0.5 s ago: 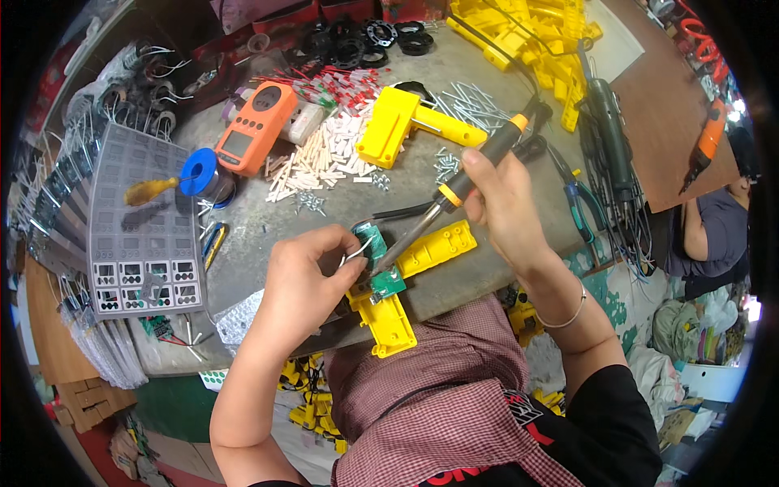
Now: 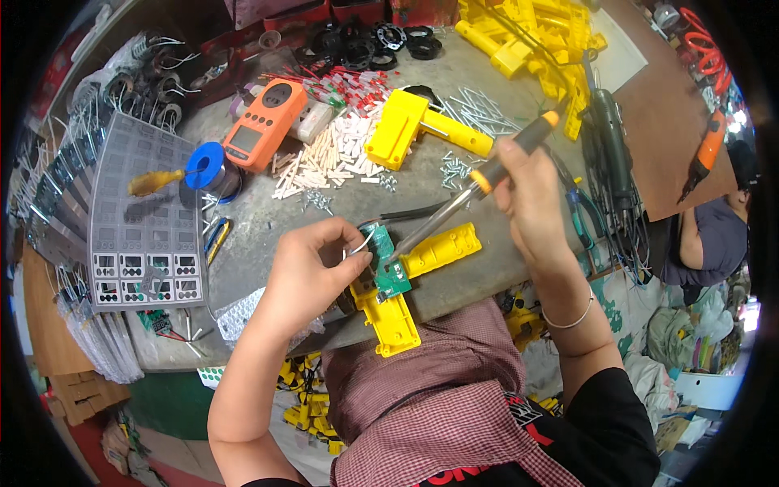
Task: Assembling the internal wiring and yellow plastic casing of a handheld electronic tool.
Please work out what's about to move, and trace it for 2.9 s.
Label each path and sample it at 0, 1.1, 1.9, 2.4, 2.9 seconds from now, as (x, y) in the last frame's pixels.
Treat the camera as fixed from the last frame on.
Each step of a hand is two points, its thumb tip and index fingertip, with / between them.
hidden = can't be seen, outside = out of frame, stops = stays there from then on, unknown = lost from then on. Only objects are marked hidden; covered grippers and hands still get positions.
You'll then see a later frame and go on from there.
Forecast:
black and yellow soldering iron: (487, 175) (254, 60) stops
open yellow plastic casing half: (394, 292) (389, 298) (352, 318) (385, 302) (382, 293)
metal heating plate with white wires: (250, 314) (242, 317) (275, 318) (295, 308) (295, 308)
left hand: (363, 261)/(354, 256) (355, 245)/(348, 242) (246, 411)/(220, 368) unknown
right hand: (500, 138)/(497, 156) (397, 302)/(424, 296) (319, 378)/(316, 359) (398, 310)/(391, 297) (429, 298)/(424, 293)

